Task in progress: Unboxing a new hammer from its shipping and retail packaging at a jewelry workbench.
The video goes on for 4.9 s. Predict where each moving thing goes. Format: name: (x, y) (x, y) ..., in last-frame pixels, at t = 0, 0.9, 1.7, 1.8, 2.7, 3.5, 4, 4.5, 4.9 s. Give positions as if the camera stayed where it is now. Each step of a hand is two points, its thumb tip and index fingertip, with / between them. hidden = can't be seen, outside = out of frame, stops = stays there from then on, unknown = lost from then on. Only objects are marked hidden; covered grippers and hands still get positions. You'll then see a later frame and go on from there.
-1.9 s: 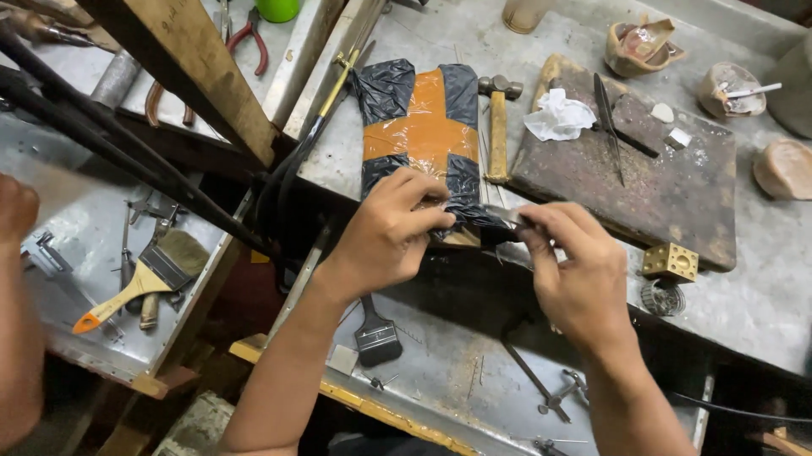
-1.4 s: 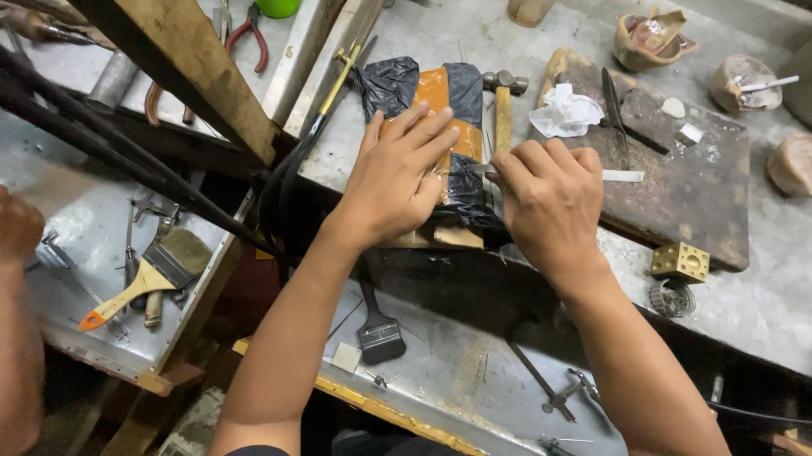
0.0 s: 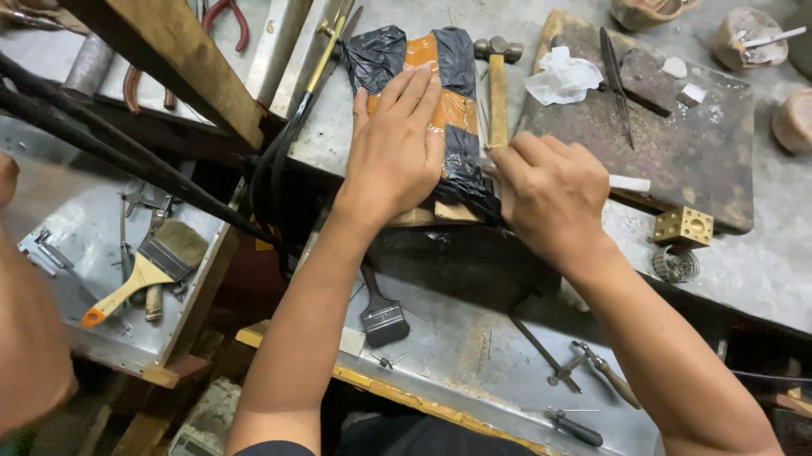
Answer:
black plastic wrapping with orange tape: (419, 111) (418, 110) (426, 111) (426, 111) (429, 109) (425, 111) (430, 114) (434, 117) (446, 113)
brown cardboard box: (438, 213) (434, 214) (458, 208) (459, 207) (462, 157) (476, 141) (460, 152) (459, 160) (487, 150)
long steel tweezers: (562, 175) (546, 108) outside outside outside stops
left hand: (433, 130)/(439, 77) (430, 129)/(438, 80) (447, 186)/(481, 138) (448, 180)/(482, 138) (438, 150)/(440, 163) (461, 205)/(481, 182) (489, 165)/(462, 195) (465, 157)/(447, 188) (493, 173)/(460, 196)
right hand: (487, 156)/(505, 170) (486, 110)/(494, 117) (810, 200)/outside (796, 218)/(809, 208) (437, 227)/(467, 210) (467, 231)/(487, 195) (447, 237)/(478, 225) (431, 226)/(462, 224) (724, 203)/(729, 197)

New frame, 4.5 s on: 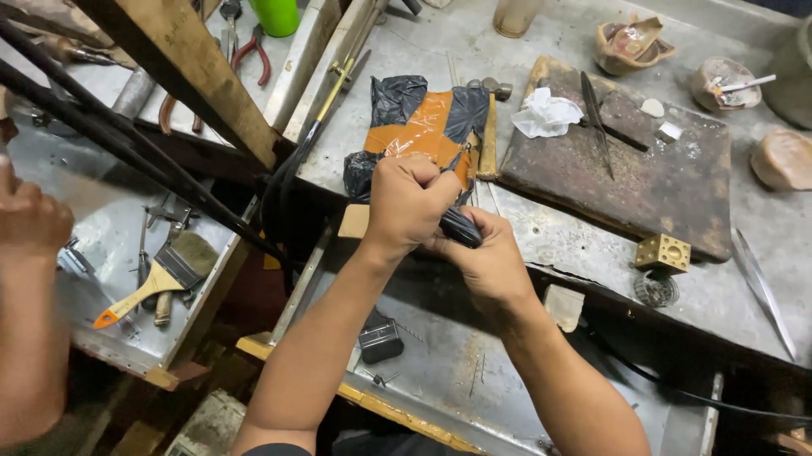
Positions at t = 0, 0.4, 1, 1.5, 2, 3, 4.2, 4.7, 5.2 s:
black plastic wrapping with orange tape: (422, 146) (429, 142) (420, 145) (418, 143) (409, 139) (398, 143) (420, 128) (419, 116) (440, 113)
brown cardboard box: (444, 184) (457, 177) (454, 196) (448, 201) (452, 188) (449, 172) (456, 185) (430, 204) (428, 196)
long steel tweezers: (764, 294) (764, 294) (545, 301) (480, 286) (470, 260) hidden (499, 271) (464, 262) (467, 271)
left hand: (450, 181)/(433, 208) (471, 195)/(442, 214) (446, 225)/(437, 214) (426, 234)/(425, 230) (451, 221)/(442, 214) (445, 209)/(447, 209) (484, 212)/(451, 138) (431, 135)/(427, 153) (467, 156)/(437, 115)
right hand: (419, 243)/(446, 241) (692, 230)/(697, 225) (545, 283)/(536, 274) (471, 279)/(462, 289) (475, 238)/(460, 256) (535, 227)/(528, 211) (468, 236)/(461, 239) (418, 241)/(446, 258) (432, 278)/(467, 304)

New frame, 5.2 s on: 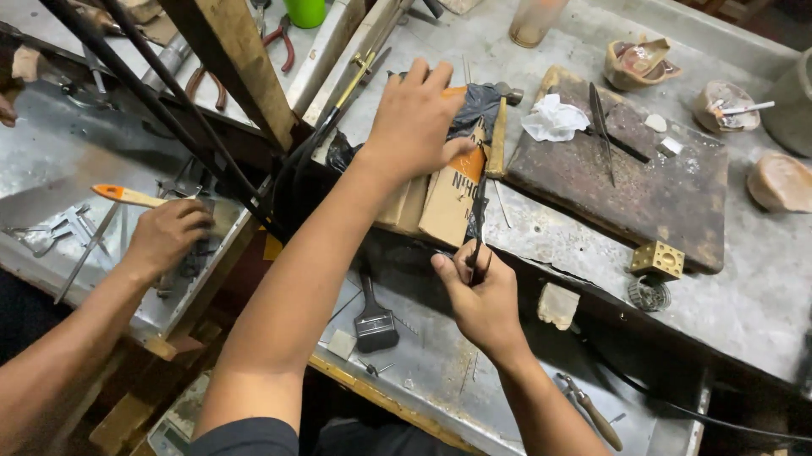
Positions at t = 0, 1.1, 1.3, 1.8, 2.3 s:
black plastic wrapping with orange tape: (457, 108) (443, 70) (458, 71) (465, 83) (442, 52)
brown cardboard box: (438, 187) (440, 171) (437, 166) (439, 166) (443, 161)
long steel tweezers: (477, 241) (487, 247) (482, 245) (793, 242) (757, 297)
left hand: (478, 150)/(454, 109) (430, 73)/(429, 71) (443, 80)/(444, 71) (462, 63)/(442, 77) (429, 35)/(412, 50)
right hand: (438, 259)/(470, 285) (461, 246)/(484, 226) (458, 245)/(479, 225) (757, 244)/(799, 229) (574, 246)/(581, 221)

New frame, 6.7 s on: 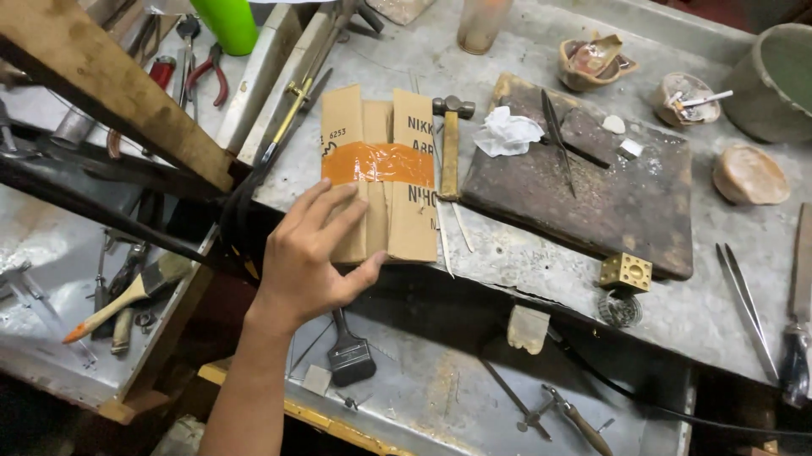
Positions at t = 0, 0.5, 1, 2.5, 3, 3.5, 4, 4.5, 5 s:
long steel tweezers: (746, 310) (743, 294) hidden (400, 204) (425, 170) (430, 227) (410, 256) (458, 229) (453, 226)
left hand: (383, 255)/(363, 204) (378, 183)/(369, 145) (383, 164)/(366, 152) (382, 149)/(368, 155) (385, 145)/(369, 154) (392, 151)/(391, 152) (408, 139)/(377, 166) (382, 168)/(345, 160) (322, 154)/(327, 155)

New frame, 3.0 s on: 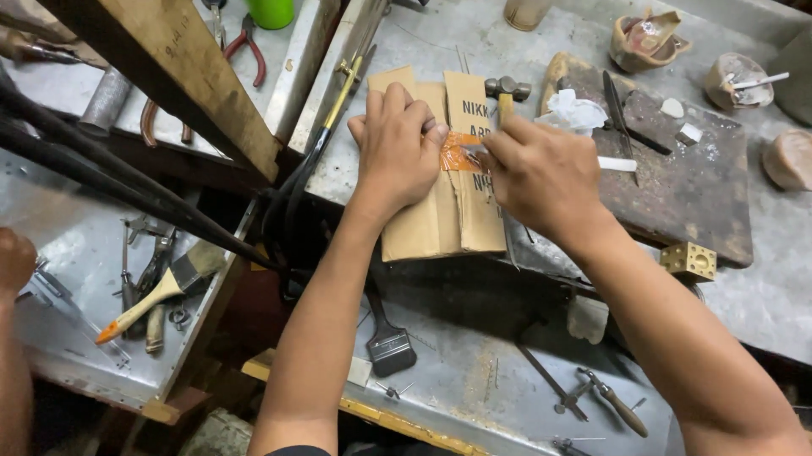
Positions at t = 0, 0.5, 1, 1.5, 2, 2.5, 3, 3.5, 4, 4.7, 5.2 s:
brown cardboard box: (440, 165) (438, 164) (437, 167) (457, 163) (446, 159) (449, 158) (439, 160) (424, 164) (443, 188) (445, 205) (435, 174)
long steel tweezers: (552, 160) (546, 219) (501, 249) (561, 219) (574, 216) (584, 224) (550, 133) (468, 126) (486, 164) (534, 190) (584, 87)
new stubby hammer in blister pack: hidden hidden hidden hidden hidden hidden hidden (439, 199) (439, 199) (431, 196) (514, 138)
left hand: (444, 127)/(426, 137) (456, 135)/(452, 135) (482, 122)/(442, 151) (449, 153)/(412, 145) (391, 138)/(400, 140) (419, 266)/(434, 168) (421, 263)/(441, 169) (438, 253)/(471, 263) (463, 320)/(463, 327) (447, 357)/(450, 343) (462, 273)/(472, 293)
right hand: (485, 145)/(496, 155) (471, 214)/(487, 188) (472, 243)/(483, 185) (543, 226)/(541, 176) (543, 225)/(552, 160) (537, 238)/(555, 197) (501, 152)/(466, 128) (447, 150)/(432, 109) (470, 182)/(446, 164) (436, 220)/(414, 174) (552, 149)/(521, 142)

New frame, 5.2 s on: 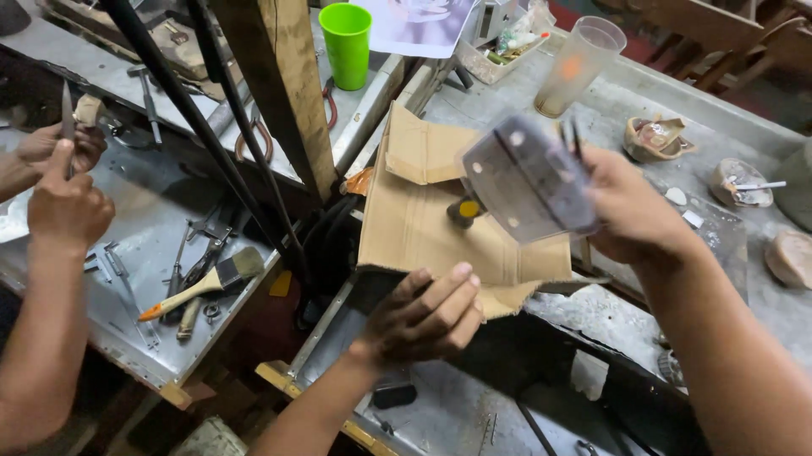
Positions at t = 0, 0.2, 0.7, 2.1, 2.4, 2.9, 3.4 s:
brown cardboard box: (459, 213) (469, 199) (489, 202) stops
long steel tweezers: (575, 149) (673, 268) (719, 304) outside stops
new stubby hammer in blister pack: (523, 181) (664, 153) (610, 271) (595, 382) (578, 375) (596, 413) (554, 392)
left hand: (471, 294)/(478, 308) (495, 276)/(484, 230) (565, 287)/(554, 235) (568, 403)/(585, 370) (531, 341)/(557, 348) (478, 326)/(530, 280) (537, 334)/(546, 341)
right hand: (553, 195)/(530, 189) (723, 213)/(682, 163) (666, 309)/(617, 260) (562, 454)/(548, 419) (563, 442)/(557, 454) outside outside

